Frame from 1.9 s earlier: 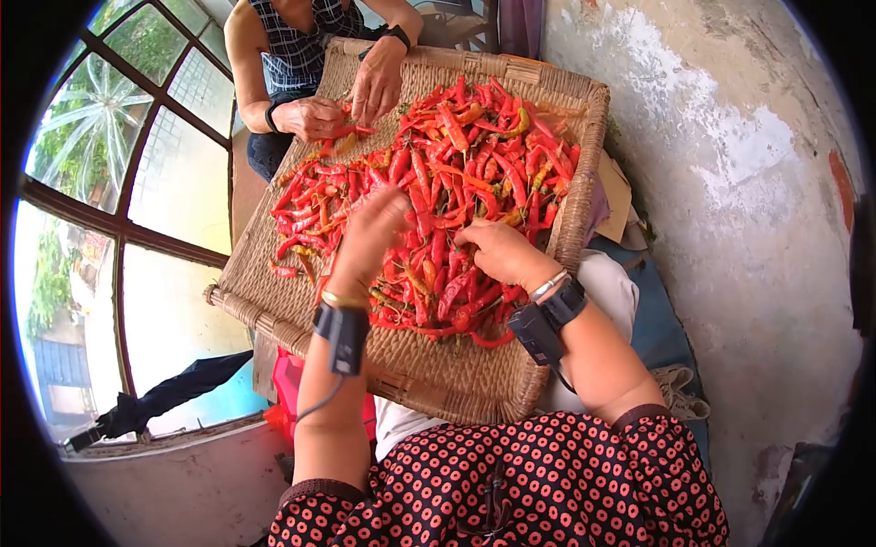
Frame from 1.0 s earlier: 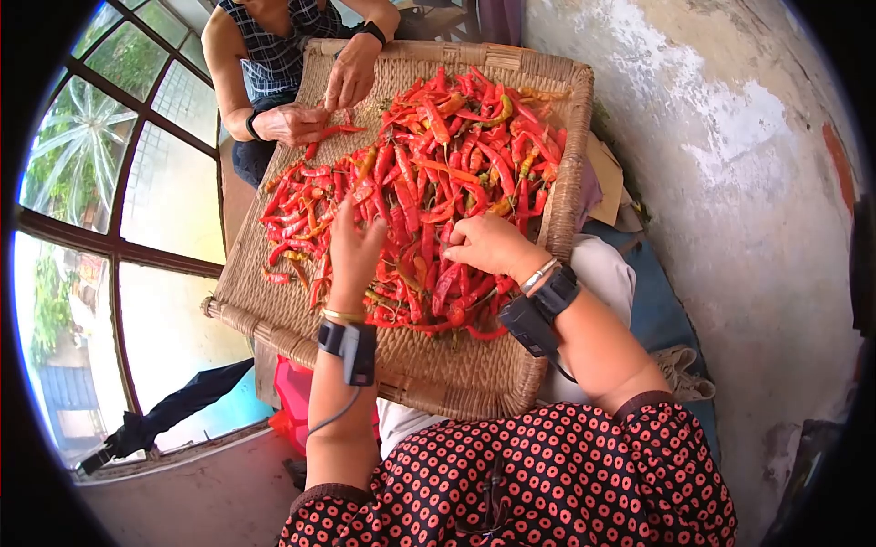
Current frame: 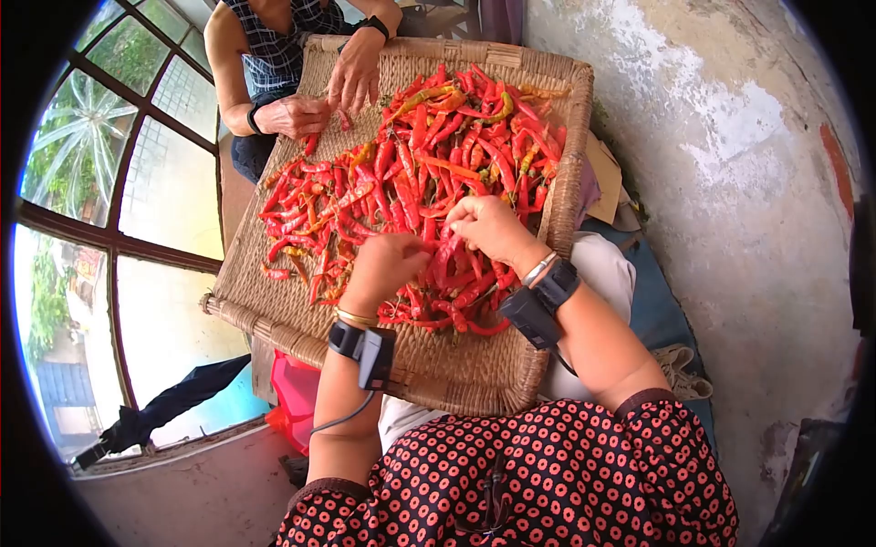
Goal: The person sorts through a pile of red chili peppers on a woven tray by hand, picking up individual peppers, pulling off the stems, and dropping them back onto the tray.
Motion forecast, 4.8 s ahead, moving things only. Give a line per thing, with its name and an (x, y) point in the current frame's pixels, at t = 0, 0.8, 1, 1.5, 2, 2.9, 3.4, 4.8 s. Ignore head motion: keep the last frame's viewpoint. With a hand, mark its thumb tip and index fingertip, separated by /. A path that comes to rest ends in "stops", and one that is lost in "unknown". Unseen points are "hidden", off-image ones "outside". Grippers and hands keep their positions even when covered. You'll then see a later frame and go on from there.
left hand: (424, 258)/(424, 247) (413, 246)/(413, 250) (373, 202)/(379, 190) (454, 256)/(444, 239) (403, 216)/(406, 213) (430, 231)/(434, 227) (434, 249)/(418, 246) (440, 254)/(440, 254)
right hand: (450, 223)/(447, 221) (461, 199)/(456, 202) (460, 203)/(455, 207) (450, 226)/(451, 214) (455, 215)/(454, 219) (481, 172)/(472, 168) (453, 221)/(459, 219) (488, 166)/(468, 189)

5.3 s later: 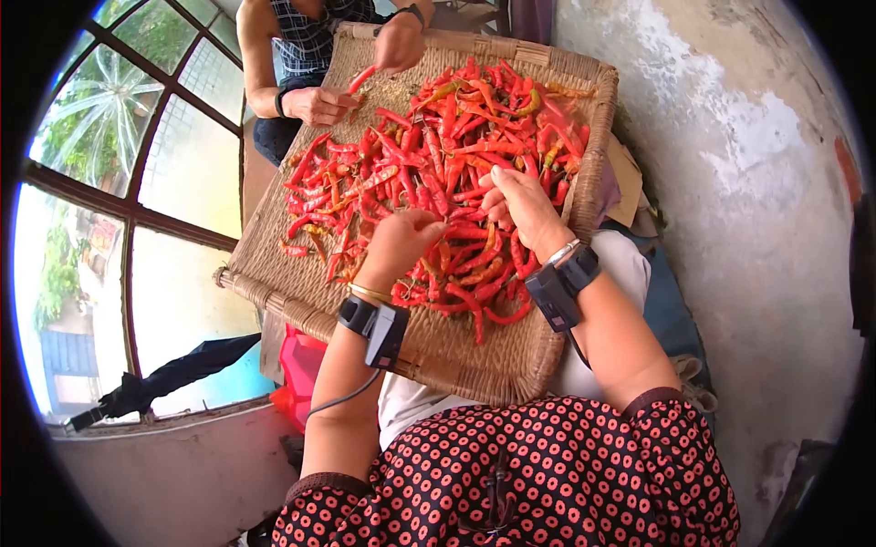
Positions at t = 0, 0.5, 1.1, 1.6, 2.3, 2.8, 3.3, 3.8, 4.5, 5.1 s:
yellow-orange chili pepper: hidden (403, 230) (361, 241) (357, 228) (351, 163) stops
curved red chili pepper: hidden hidden hidden hidden hidden hidden (438, 241) (406, 166) hidden hidden
left hand: (437, 223)/(430, 220) (408, 231)/(416, 241) (371, 236)/(376, 250) (373, 226)/(378, 239) (391, 231)/(388, 217) (371, 181)/(380, 179) (419, 245)/(419, 234) (396, 191)/(396, 195) (423, 255)/(424, 248) (377, 180)/(383, 184)
right hand: (497, 167)/(483, 187) (467, 199)/(469, 212) (462, 216)/(463, 221) (458, 223)/(461, 227) (443, 208)/(443, 198) (436, 218)/(433, 205) (447, 233)/(448, 225) (433, 147)/(429, 156) (458, 253)/(456, 242) (460, 235)/(462, 235)

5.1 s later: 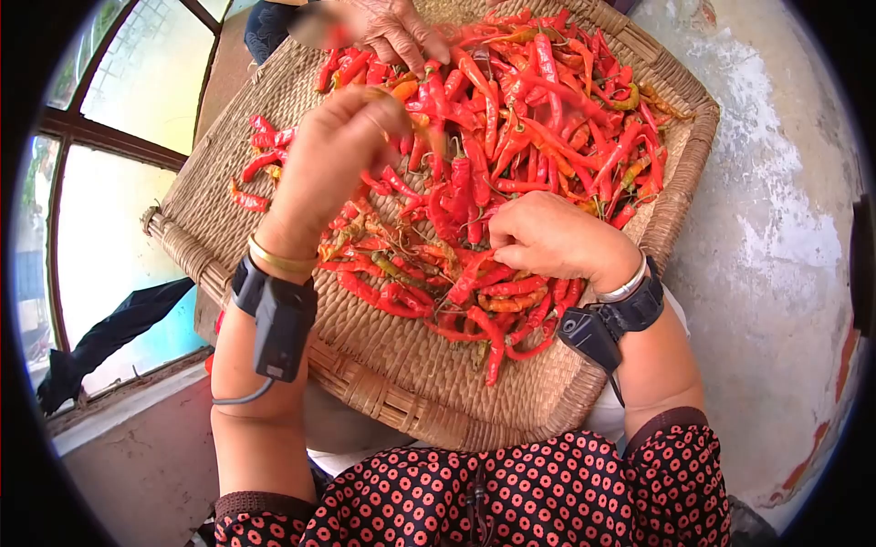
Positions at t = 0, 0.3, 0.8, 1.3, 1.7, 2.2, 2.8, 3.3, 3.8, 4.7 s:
plump red chili pepper: (469, 278) (471, 261) (420, 74) hidden hidden hidden hidden hidden hidden hidden
red chili pepper: hidden hidden hidden (475, 227) (423, 84) hidden hidden hidden hidden hidden
left hand: (415, 137)/(418, 144) (481, 239)/(477, 223) (381, 62)/(390, 53) (470, 243)/(482, 218) (444, 141)/(450, 152) (463, 224)/(467, 208) (455, 243)/(458, 235) (457, 274)/(453, 262) (446, 156)/(449, 162) (495, 210)/(498, 186)
right hand: (511, 252)/(510, 249) (491, 210)/(489, 215) (494, 259)/(490, 243) (495, 223)/(495, 216) (481, 204)/(482, 209) (484, 298)/(485, 285) (504, 231)/(491, 226) (491, 218)/(481, 212) (526, 144)/(513, 143) (511, 162)/(511, 155)

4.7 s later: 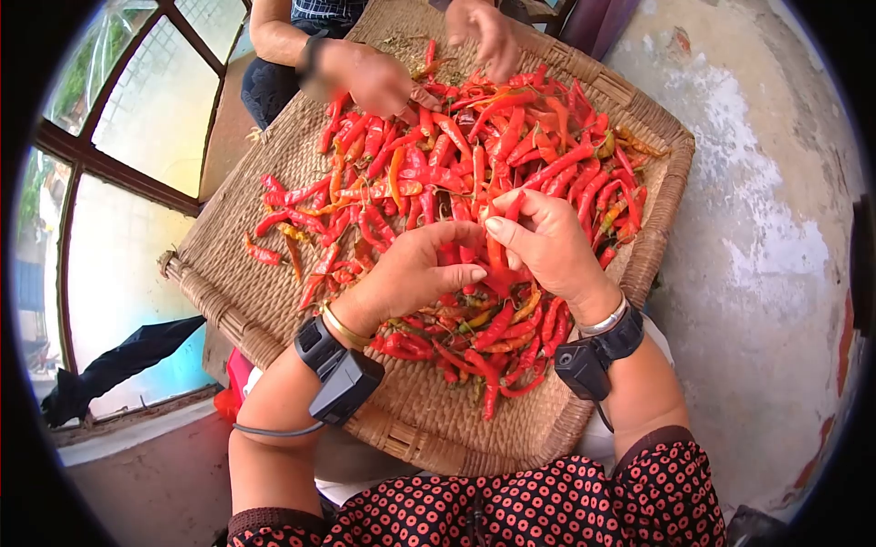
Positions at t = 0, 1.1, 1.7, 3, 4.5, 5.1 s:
left hand: (480, 266)/(483, 243) (465, 272)/(457, 283) (437, 266)/(416, 255) (402, 177)/(381, 154) (473, 318)/(469, 300) (412, 208)/(410, 198)
right hand: (492, 225)/(492, 218) (536, 187)/(522, 188) (477, 288)/(477, 270) (467, 262)/(471, 250) (485, 244)/(488, 236) (505, 213)/(502, 205)

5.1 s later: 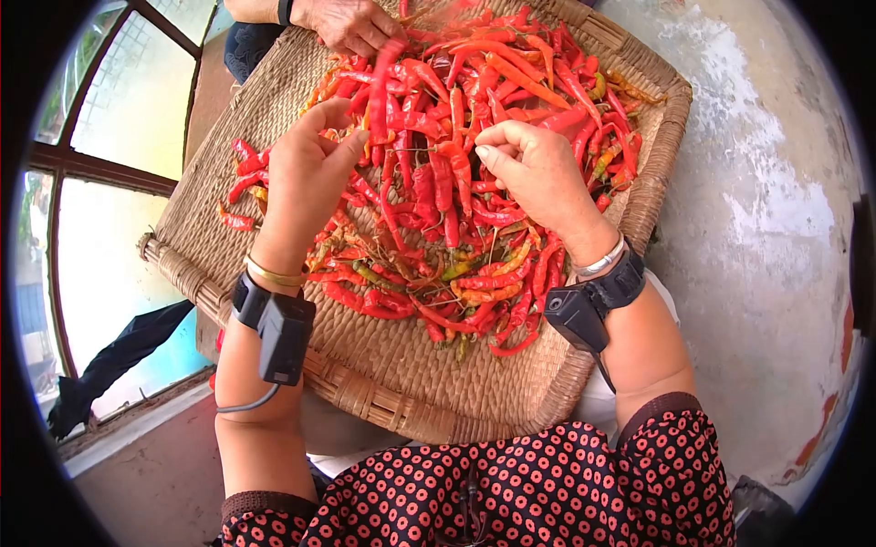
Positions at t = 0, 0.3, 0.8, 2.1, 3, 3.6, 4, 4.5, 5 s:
left hand: (379, 153)/(378, 143) (495, 353)/(533, 316) (464, 307)/(473, 305) (368, 137)/(362, 109) (417, 176)/(414, 158) (386, 161)/(383, 164) (367, 122)/(372, 111) (418, 194)/(408, 168) (339, 93)/(348, 78)
right hand: (484, 153)/(482, 146) (475, 148)/(472, 145) (481, 143)/(483, 144) (503, 120)/(486, 119) (486, 135)/(468, 138) (459, 168)/(449, 167) (459, 166)/(450, 166) (449, 183)/(441, 177) (457, 184)/(448, 178)

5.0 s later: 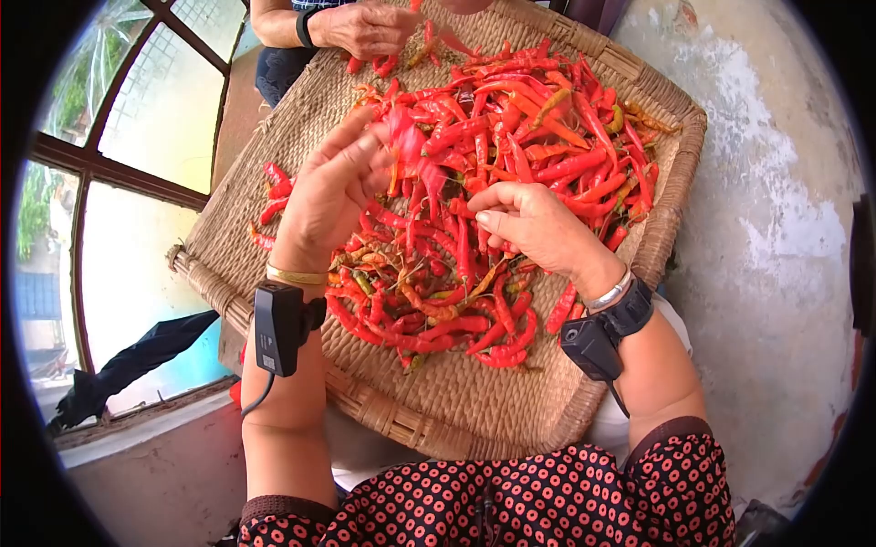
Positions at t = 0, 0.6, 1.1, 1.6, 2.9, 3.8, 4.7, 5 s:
red chili pepper: hidden hidden (473, 222) (381, 91) hidden hidden hidden hidden
left hand: (371, 132)/(379, 116) (421, 205)/(431, 197) (451, 240)/(447, 215) (371, 133)/(377, 119) (469, 227)/(470, 227) (449, 195)/(460, 185) (435, 222)/(429, 187) (478, 252)/(480, 220)
right hand: (481, 219)/(473, 212) (490, 235)/(494, 196) (483, 231)/(492, 221) (552, 223)/(563, 201) (490, 250)/(485, 221) (490, 208)/(486, 223) (492, 243)/(485, 210) (483, 223)/(476, 213)

